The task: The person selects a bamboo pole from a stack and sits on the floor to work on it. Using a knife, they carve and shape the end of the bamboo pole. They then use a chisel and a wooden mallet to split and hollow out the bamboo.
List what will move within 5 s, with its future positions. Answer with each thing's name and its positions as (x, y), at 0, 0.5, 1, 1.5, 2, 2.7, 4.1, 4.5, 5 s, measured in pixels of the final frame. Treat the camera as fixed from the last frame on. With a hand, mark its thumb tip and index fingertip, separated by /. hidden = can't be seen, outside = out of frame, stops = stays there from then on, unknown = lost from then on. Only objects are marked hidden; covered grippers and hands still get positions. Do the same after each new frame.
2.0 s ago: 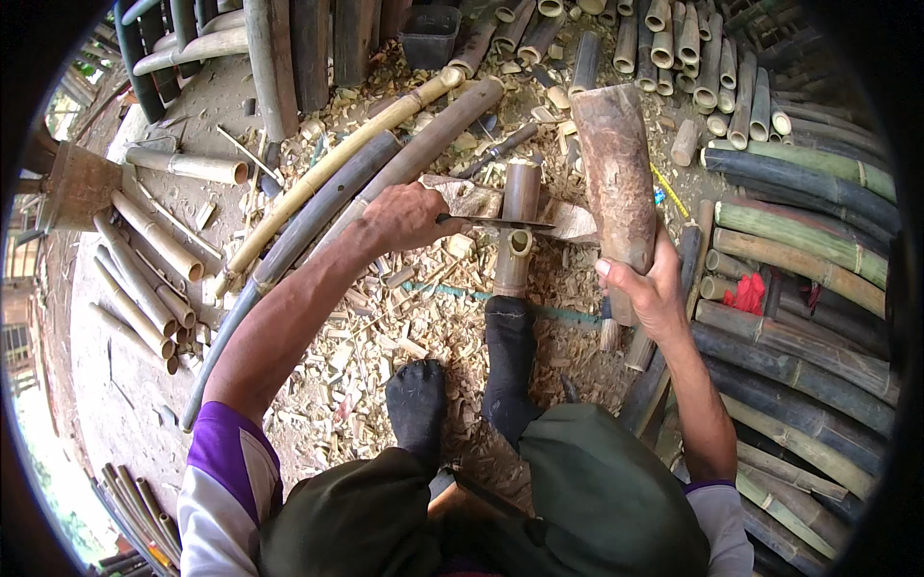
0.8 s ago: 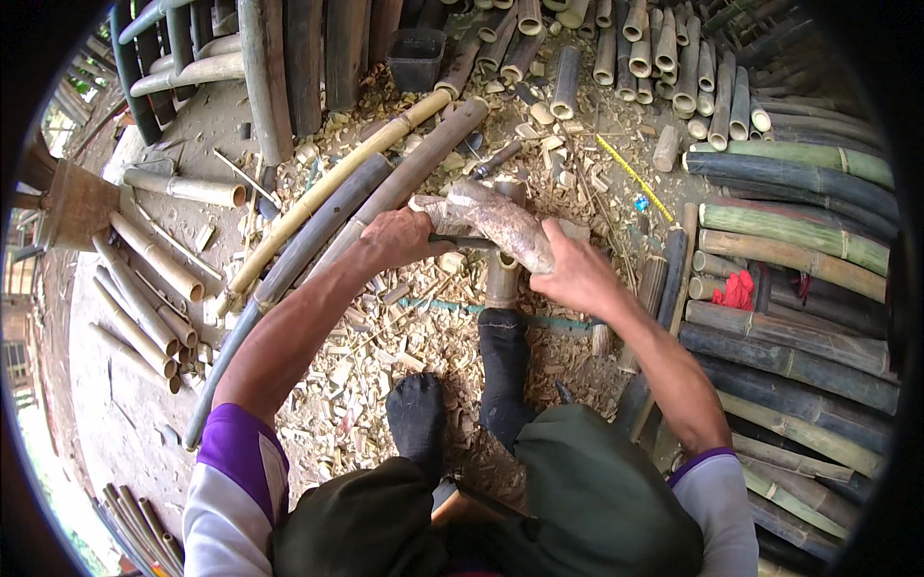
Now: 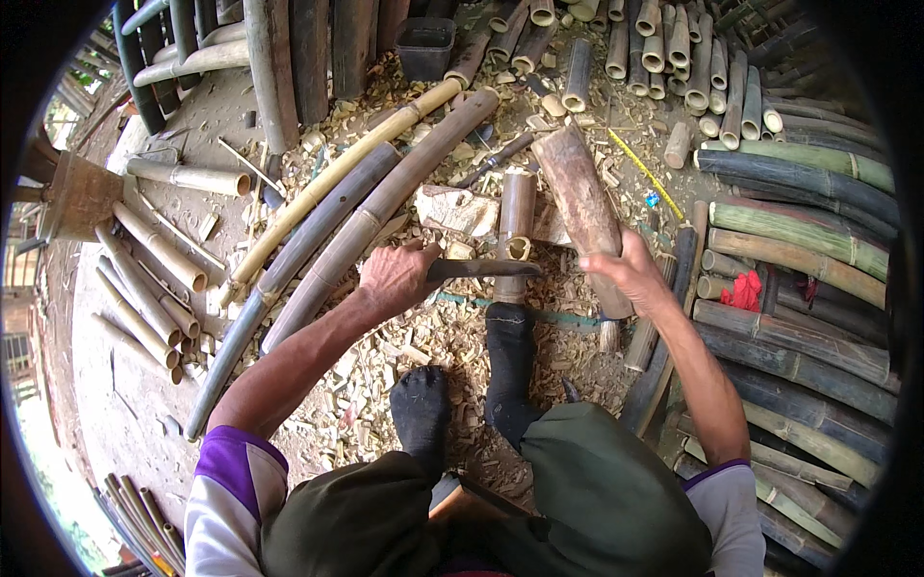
thick wooden mallet: (588, 213) (536, 296) (535, 282) (532, 272) (597, 184) (587, 288) (562, 355) stops
black-handled machete: (462, 268) (458, 263) (464, 263) (463, 255) (469, 231) (360, 150) (311, 171) stops
carving knife with black-wrapped wooden handle: (609, 326) (609, 326) (609, 326) (609, 326) (609, 326) (609, 326) (609, 326) (609, 326) (712, 371)
left hand: (439, 278)/(427, 264) (419, 262)/(414, 262) (424, 262)/(423, 256) (427, 252)/(426, 247) (459, 242)/(416, 238) (353, 182)/(335, 172) (453, 297)/(443, 268) (327, 391)/(320, 372) (217, 327)/(215, 291)
right hand: (583, 263)/(587, 228) (577, 285)/(570, 262) (588, 257)/(572, 255) (574, 263)/(561, 242) (588, 245)/(602, 204) (573, 345)/(611, 307) (543, 279)/(568, 274) (592, 303)/(612, 293) (599, 290)/(607, 285)

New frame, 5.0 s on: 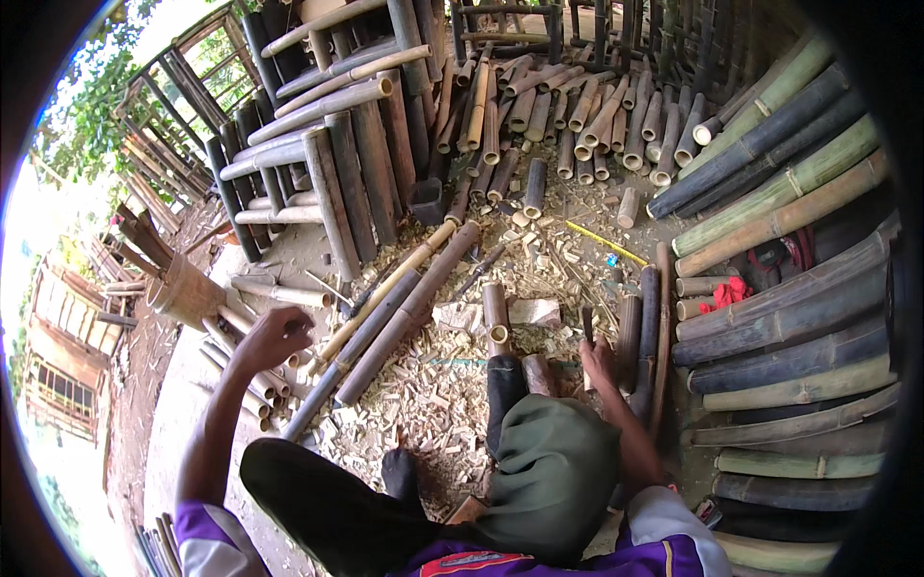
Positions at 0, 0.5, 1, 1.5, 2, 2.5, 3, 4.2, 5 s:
carving knife with black-wrapped wooden handle: (588, 335) (507, 330) (480, 330) (436, 300) (445, 315) (456, 311) (440, 331) (442, 326) (450, 329)
left hand: (300, 344)/(301, 330) (515, 381)/(536, 359) (535, 390)/(565, 357) (518, 324)/(511, 285) (534, 345)/(513, 297) (509, 371)/(493, 318) (429, 378)/(427, 372) (435, 375)/(426, 378) (436, 377)/(434, 369)
right hand: (572, 347)/(582, 343) (539, 383)/(534, 375) (545, 383)/(541, 375) (526, 337)/(519, 330) (531, 350)/(527, 338) (515, 355)/(513, 358) (480, 360)/(466, 365) (478, 346)/(467, 351) (486, 352)/(476, 357)

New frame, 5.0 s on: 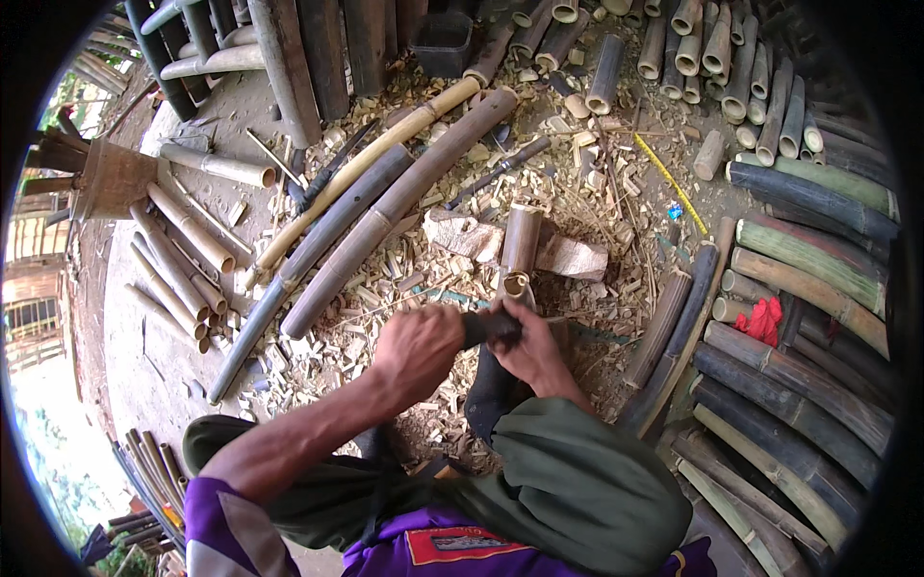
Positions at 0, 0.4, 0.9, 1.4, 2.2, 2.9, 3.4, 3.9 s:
carving knife with black-wrapped wooden handle: (488, 326) (478, 315) (520, 347) (462, 315) (540, 304) (536, 310) (534, 314) (526, 296)
left hand: (441, 342)/(439, 329) (429, 319)/(427, 315) (520, 388)/(497, 384) (428, 340)/(421, 330) (577, 355)/(620, 333) (574, 277)/(551, 211) (581, 342)/(610, 260) (523, 369)/(589, 330)
right hand: (513, 299)/(498, 307) (502, 302)/(482, 305) (517, 306)/(513, 321) (492, 291)/(475, 297) (561, 339)/(564, 326) (559, 270)/(550, 250) (571, 329)/(571, 287) (523, 335)/(533, 312)

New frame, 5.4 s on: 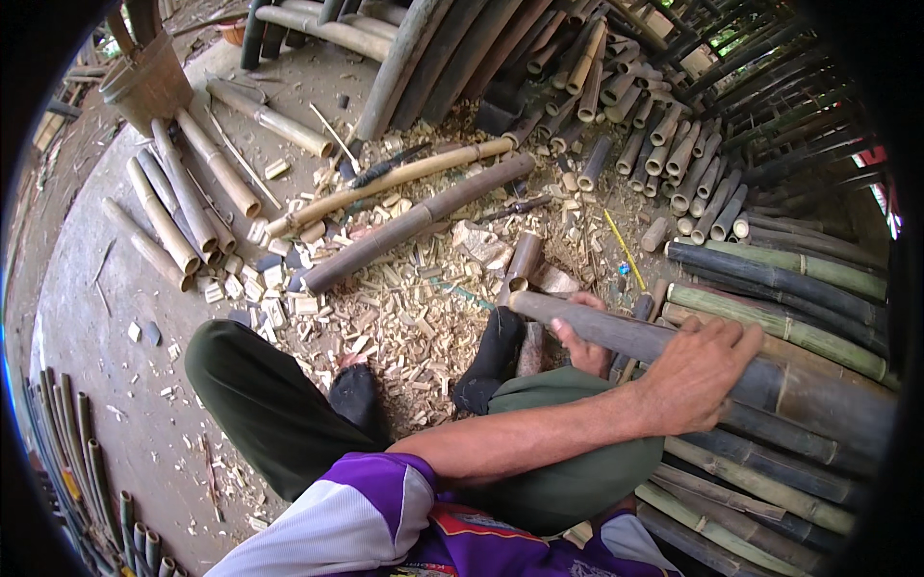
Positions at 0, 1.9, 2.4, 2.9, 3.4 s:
carving knife with black-wrapped wooden handle: hidden (582, 361) (512, 334) (513, 308) (513, 338)
long blue-gray bamboo pole: (693, 356) (373, 217) (405, 196) stops
left hand: (716, 393)/(739, 337) (379, 238)/(368, 204) (483, 368)/(474, 341) (492, 303)/(488, 299) (505, 370)/(484, 357)
right hand: (555, 321)/(574, 298) (570, 374)/(582, 368) (526, 326)/(519, 319) (517, 309)/(504, 308) (521, 309)/(511, 319)

